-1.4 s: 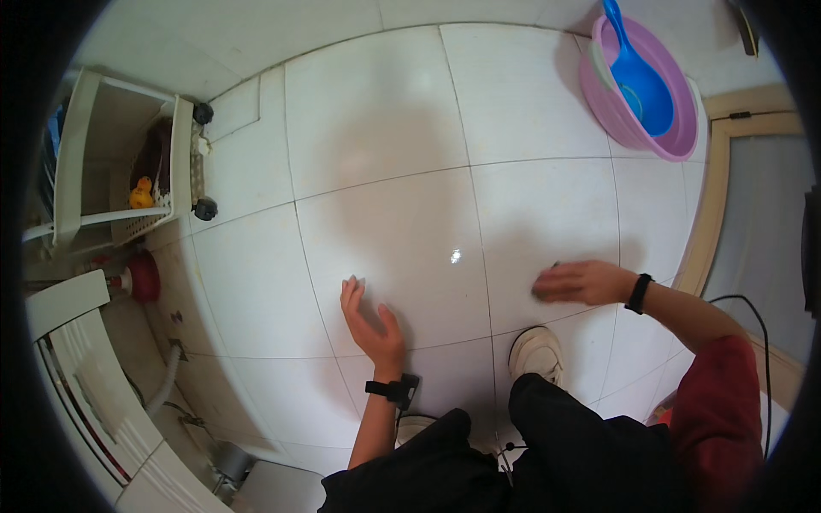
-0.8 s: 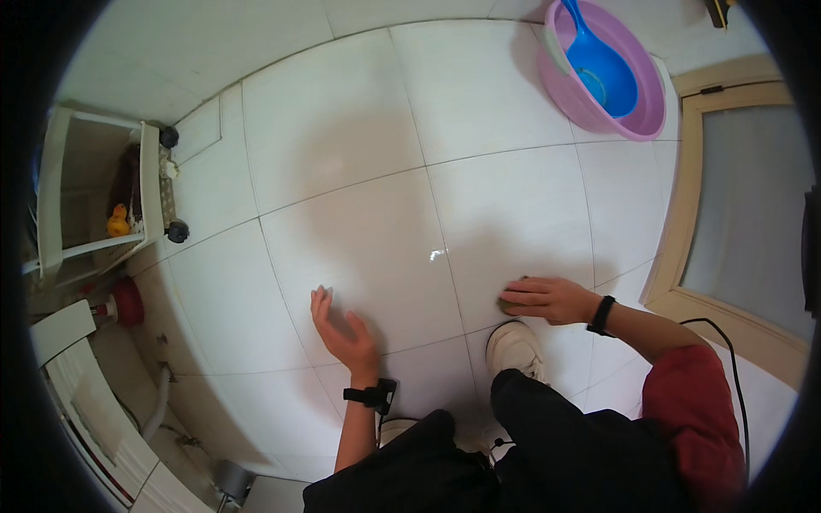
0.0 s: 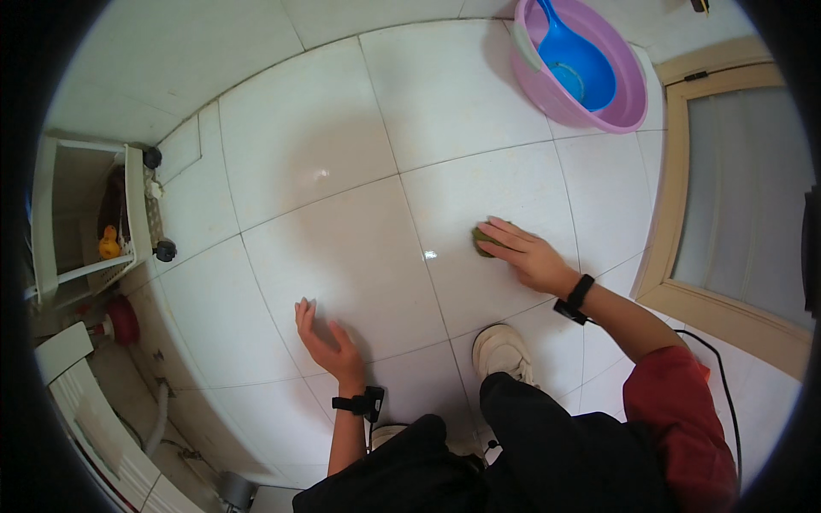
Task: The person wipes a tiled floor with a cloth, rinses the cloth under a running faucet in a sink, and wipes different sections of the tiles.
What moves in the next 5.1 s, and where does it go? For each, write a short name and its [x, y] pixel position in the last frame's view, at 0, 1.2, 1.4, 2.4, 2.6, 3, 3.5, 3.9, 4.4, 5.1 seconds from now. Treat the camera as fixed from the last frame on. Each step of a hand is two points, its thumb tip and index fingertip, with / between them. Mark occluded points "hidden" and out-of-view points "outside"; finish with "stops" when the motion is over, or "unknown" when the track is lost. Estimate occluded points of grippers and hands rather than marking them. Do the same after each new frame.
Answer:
olive green cloth: [485, 240] [487, 102] [424, 189] [406, 107] [425, 43] [339, 129] [461, 237] [447, 251] [530, 264] [482, 314]
right hand: [517, 248]/[477, 229] [509, 124]/[500, 101] [467, 194]/[428, 182] [437, 122]/[402, 110] [436, 61]/[422, 38] [372, 138]/[337, 130] [496, 241]/[460, 244] [484, 250]/[448, 249] [545, 277]/[526, 262] [494, 302]/[474, 296]

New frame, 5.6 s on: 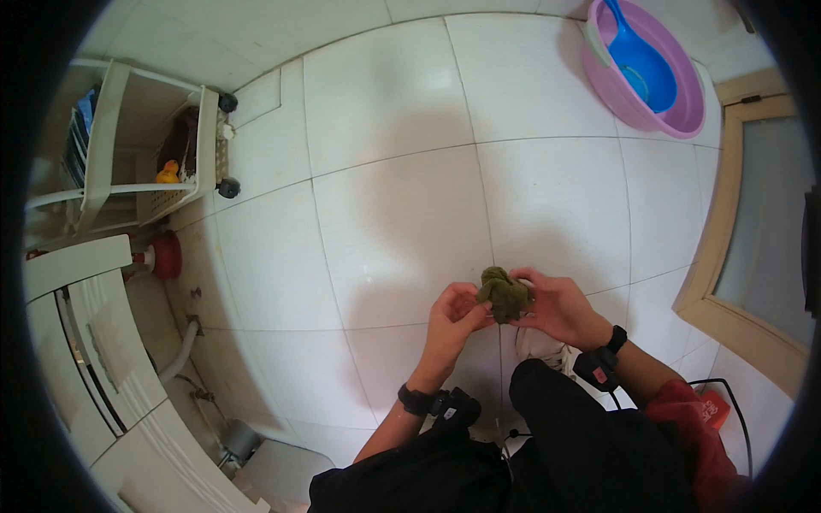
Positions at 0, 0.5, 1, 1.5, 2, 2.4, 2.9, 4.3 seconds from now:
olive green cloth: [504, 295] [496, 295] [484, 279] [492, 278] [474, 282] [478, 288] [485, 299] [458, 287]
left hand: [485, 305]/[481, 294] [471, 318]/[474, 304] [448, 314]/[453, 294] [469, 315]/[472, 303] [476, 321]/[473, 304] [450, 294]/[460, 280] [446, 295]/[446, 279] [464, 301]/[450, 273]
right hand: [530, 272]/[508, 276] [513, 306]/[490, 278] [523, 277]/[508, 261] [521, 281]/[515, 271] [491, 297]/[492, 294] [495, 287]/[489, 266] [499, 304]/[478, 285] [481, 287]/[475, 262]

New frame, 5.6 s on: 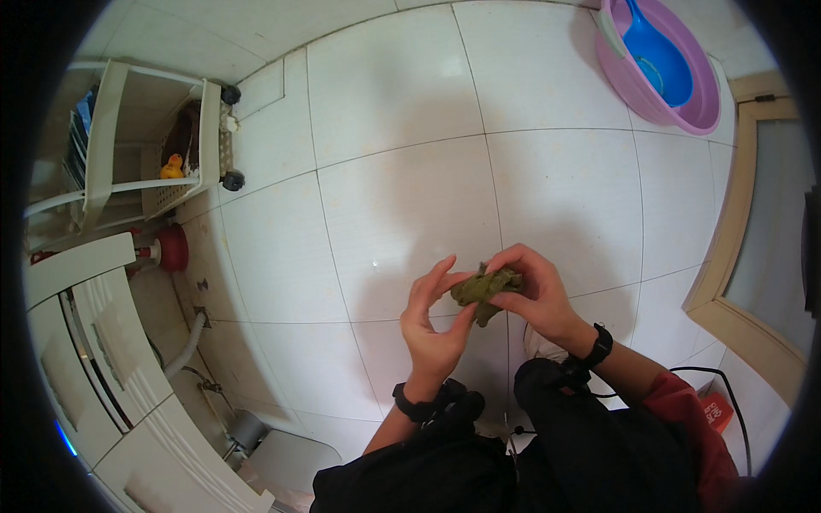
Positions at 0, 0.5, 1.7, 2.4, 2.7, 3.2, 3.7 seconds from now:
olive green cloth: [484, 290] [483, 280] [527, 165] [549, 106] [488, 148] [499, 258] [605, 216]
left hand: [468, 306]/[452, 262] [476, 299]/[461, 267] [387, 266]/[369, 249] [378, 272]/[347, 259] stops
right hand: [490, 298]/[487, 268] [495, 280]/[496, 261] [534, 178]/[524, 147] [557, 111]/[554, 90] [494, 155]/[490, 127] [488, 288]/[469, 275] [595, 241]/[578, 235]

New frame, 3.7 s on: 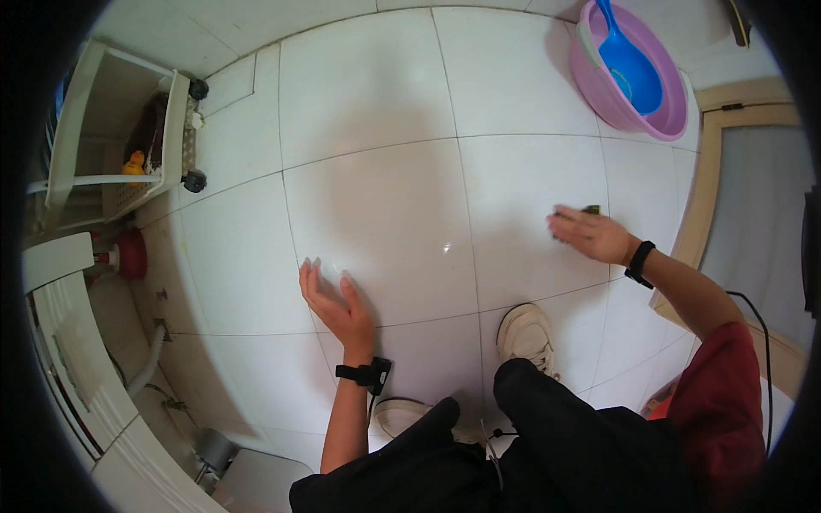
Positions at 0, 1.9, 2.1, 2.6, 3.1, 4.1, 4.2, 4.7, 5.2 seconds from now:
olive green cloth: [575, 219] [611, 227] [613, 227] [611, 230] [614, 233] [611, 227] [607, 231] [580, 253] [562, 266]
right hand: [565, 243]/[548, 238] [607, 232]/[608, 222] [609, 227]/[613, 224] [612, 236]/[613, 220] [612, 236]/[618, 218] [612, 237]/[613, 220] [610, 240]/[610, 222] [589, 263]/[583, 245] [561, 281]/[556, 265]

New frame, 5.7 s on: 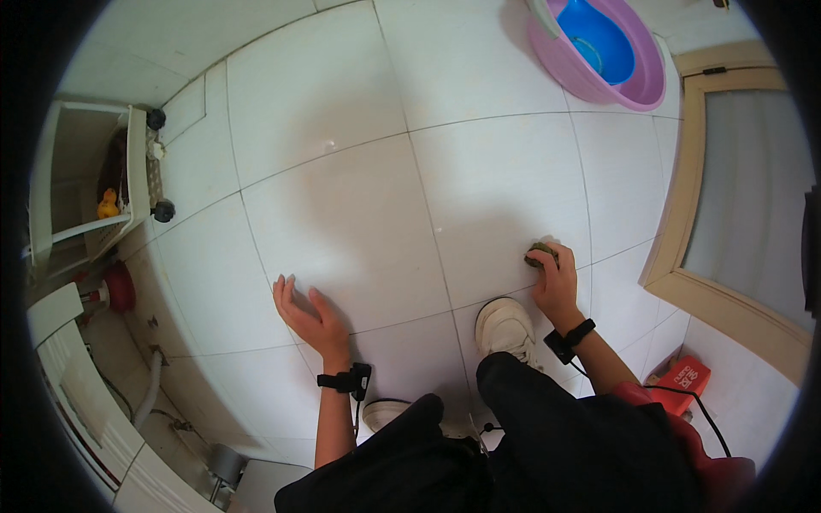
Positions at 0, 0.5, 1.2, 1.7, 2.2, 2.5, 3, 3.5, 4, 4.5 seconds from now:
olive green cloth: [541, 254] [548, 250] [603, 230] [563, 251] [512, 255] [481, 215] [444, 196] [430, 271] [407, 252] [467, 278]
right hand: [544, 269]/[533, 252] [554, 266]/[541, 250] [604, 235]/[609, 218] [563, 264]/[561, 243] [521, 270]/[500, 260] [493, 223]/[473, 215] [458, 208]/[435, 201] [452, 286]/[432, 294] [434, 271]/[415, 279] [491, 300]/[474, 305]

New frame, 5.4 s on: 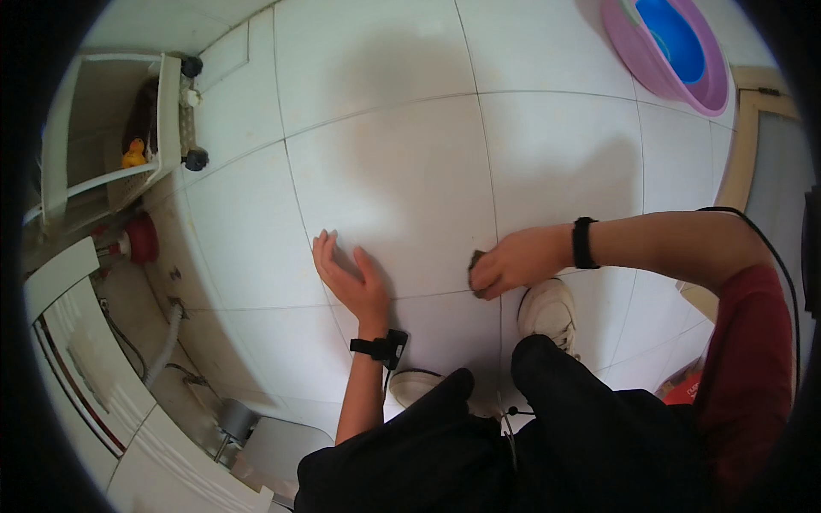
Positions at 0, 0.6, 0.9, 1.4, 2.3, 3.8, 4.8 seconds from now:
olive green cloth: [477, 271] [450, 292] [526, 254] [588, 239] [570, 94] [452, 232] [331, 206]
right hand: [502, 285]/[487, 294] [475, 314]/[471, 315] [548, 278]/[532, 283] [599, 259]/[581, 262] [572, 104]/[558, 88] [480, 242]/[450, 250] [358, 223]/[332, 228]

